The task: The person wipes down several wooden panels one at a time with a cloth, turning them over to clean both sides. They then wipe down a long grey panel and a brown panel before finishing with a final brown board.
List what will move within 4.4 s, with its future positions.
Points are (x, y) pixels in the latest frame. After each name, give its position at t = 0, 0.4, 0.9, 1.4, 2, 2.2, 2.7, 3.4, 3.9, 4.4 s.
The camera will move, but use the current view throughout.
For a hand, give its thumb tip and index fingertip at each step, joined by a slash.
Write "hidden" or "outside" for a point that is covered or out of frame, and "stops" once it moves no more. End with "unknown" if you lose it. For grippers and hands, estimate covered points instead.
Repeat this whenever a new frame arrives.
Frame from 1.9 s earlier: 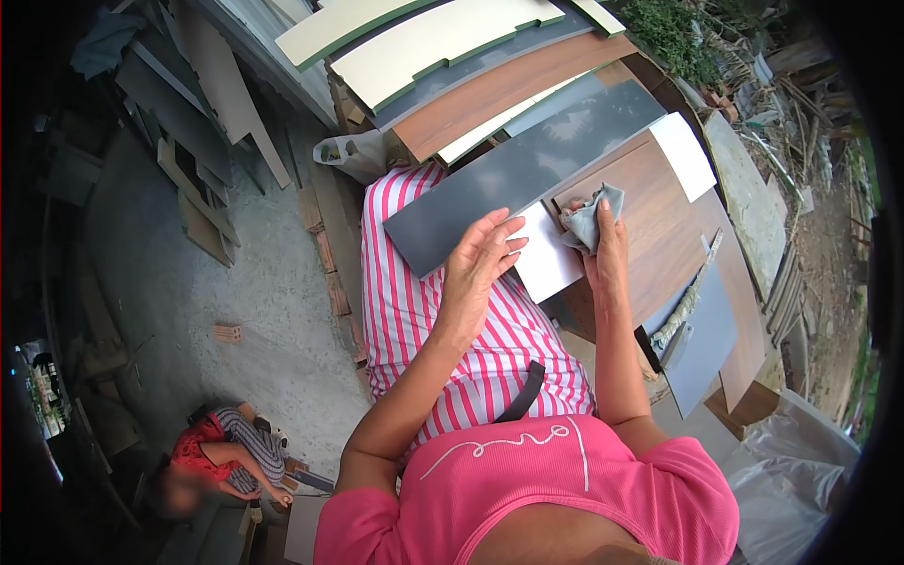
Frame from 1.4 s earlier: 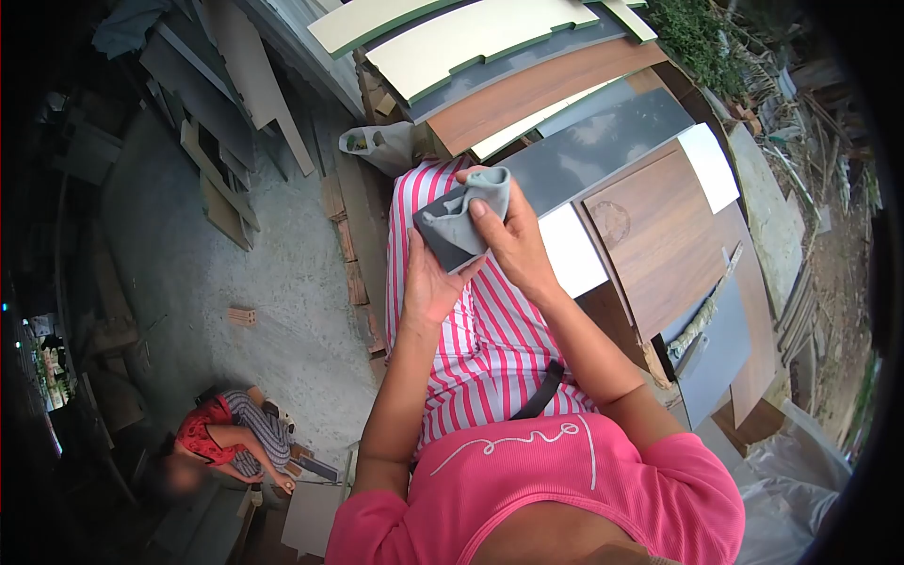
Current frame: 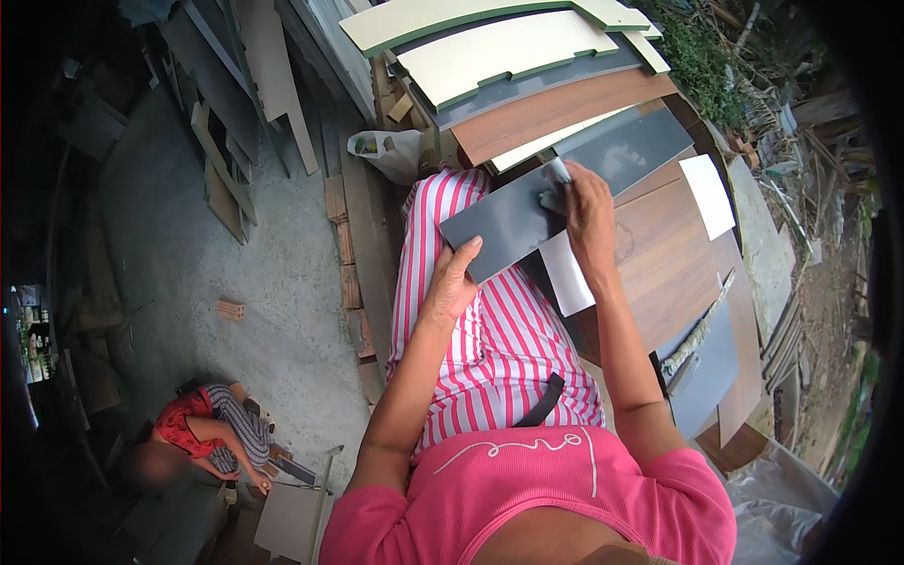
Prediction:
grey cloth: (557, 181) (504, 201) (665, 126) (610, 154) (667, 113) (703, 132) (570, 168) (524, 223) (712, 144) (688, 164)
long glossy dark grey panel: (572, 184) (574, 183) (573, 184) (574, 185) (570, 188) (584, 191) (585, 202) (608, 192) (596, 204) (598, 233)
left hand: (476, 238)/(478, 221) (465, 253)/(465, 229) (459, 253)/(460, 231) (458, 255)/(458, 232) (459, 258)/(459, 234) (466, 259)/(465, 233) (479, 261)/(476, 231) (491, 262)/(491, 232) (490, 262)/(496, 228) (499, 300)/(517, 269)
right hand: (569, 186)/(564, 166) (519, 203)/(515, 190) (676, 130)/(679, 124) (625, 161)/(624, 149) (672, 119)/(675, 109) (709, 134)/(712, 133) (586, 180)/(589, 157) (555, 237)/(537, 214) (722, 155)/(720, 138) (700, 171)/(697, 155)

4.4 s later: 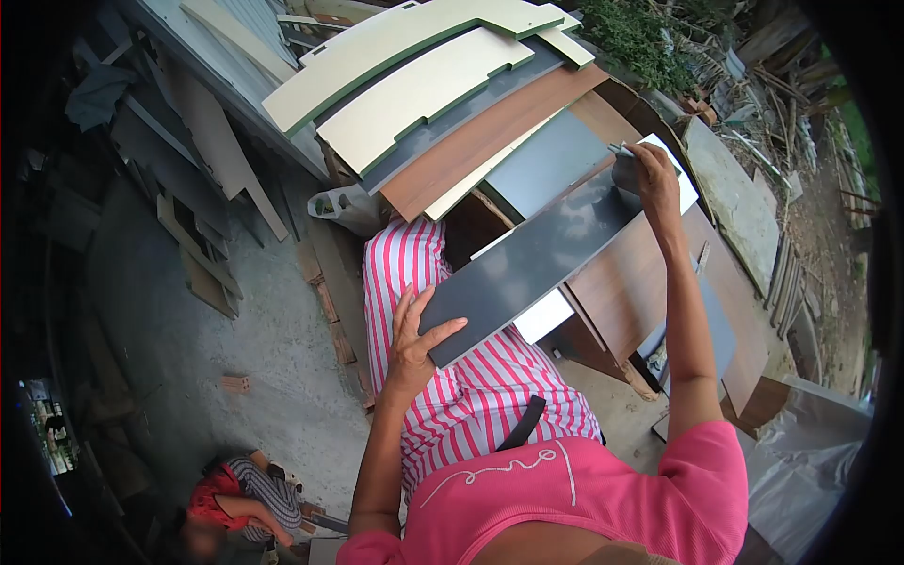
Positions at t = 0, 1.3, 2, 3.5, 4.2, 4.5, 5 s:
grey cloth: (623, 157) (622, 169) (417, 307) (665, 142) (449, 310) (574, 229) (697, 153)
long glossy dark grey panel: (540, 257) (540, 260) (548, 249) (544, 250) (562, 256) stops
left hand: (456, 344)/(462, 314) (392, 320)/(412, 296) (396, 315)/(436, 291) (446, 312)/(451, 294) (464, 333)/(461, 312) (462, 330)/(457, 302) (460, 329)/(453, 302)
right hand: (637, 161)/(630, 145) (631, 179)/(631, 163) (436, 316)/(423, 305) (667, 147)/(674, 137) (477, 310)/(453, 298) (594, 228)/(582, 215) (699, 160)/(700, 149)

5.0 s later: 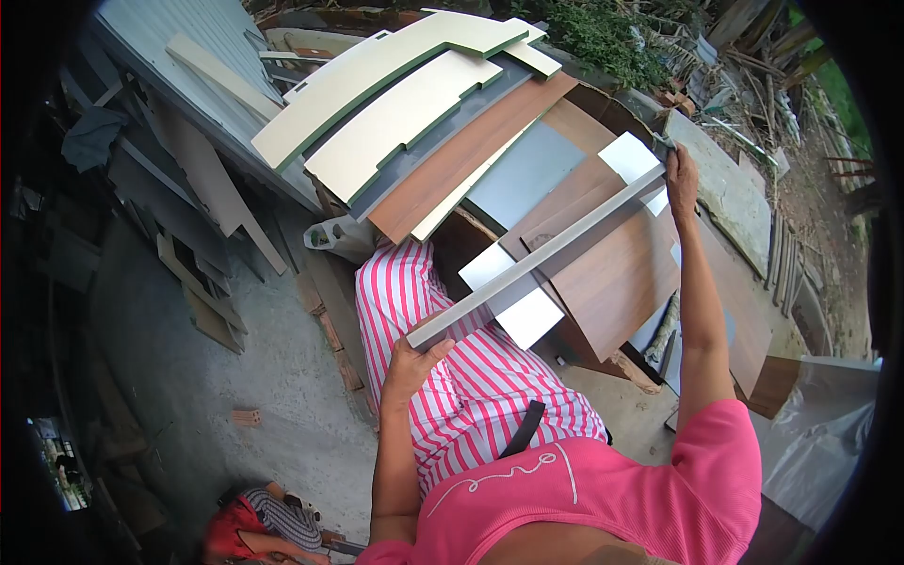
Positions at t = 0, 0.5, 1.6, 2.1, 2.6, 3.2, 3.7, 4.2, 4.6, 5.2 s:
grey cloth: (668, 144) (670, 173) (609, 117) (583, 196) (580, 254) (588, 280) (651, 230) (627, 286) (672, 242) (691, 235)
long glossy dark grey panel: (544, 260) (544, 251) (508, 209) (503, 188) (506, 182) stops
wide brown wood-grain panel: (612, 275) (612, 275) (612, 275) (612, 275) (612, 275) (612, 275) (612, 275) (612, 275) (611, 261) (636, 270)
left hand: (452, 341)/(443, 316) (442, 332)/(441, 317) (390, 284)/(411, 270) (400, 258)/(415, 257) (540, 283)/(536, 246) unknown
right hand: (671, 151)/(671, 140) (677, 173)/(669, 172) (617, 124)/(617, 112) (594, 208)/(589, 192) (550, 260)/(543, 236) (568, 285)/(565, 255) (655, 241)/(656, 220) (638, 297)/(634, 272) (675, 247)/(678, 241) (695, 233)/(694, 238)

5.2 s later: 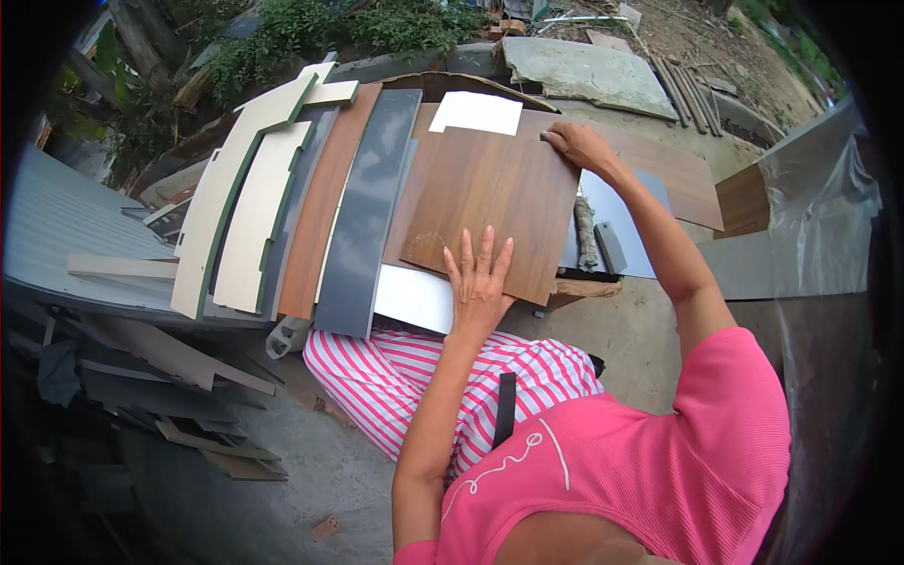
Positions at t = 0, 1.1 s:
grey cloth: (547, 137) (384, 303)
wide brown wood-grain panel: (493, 209) (433, 270)
left hand: (510, 290)/(510, 240) (359, 335)/(368, 306)
right hand: (547, 133)/(553, 137) (377, 335)/(354, 320)

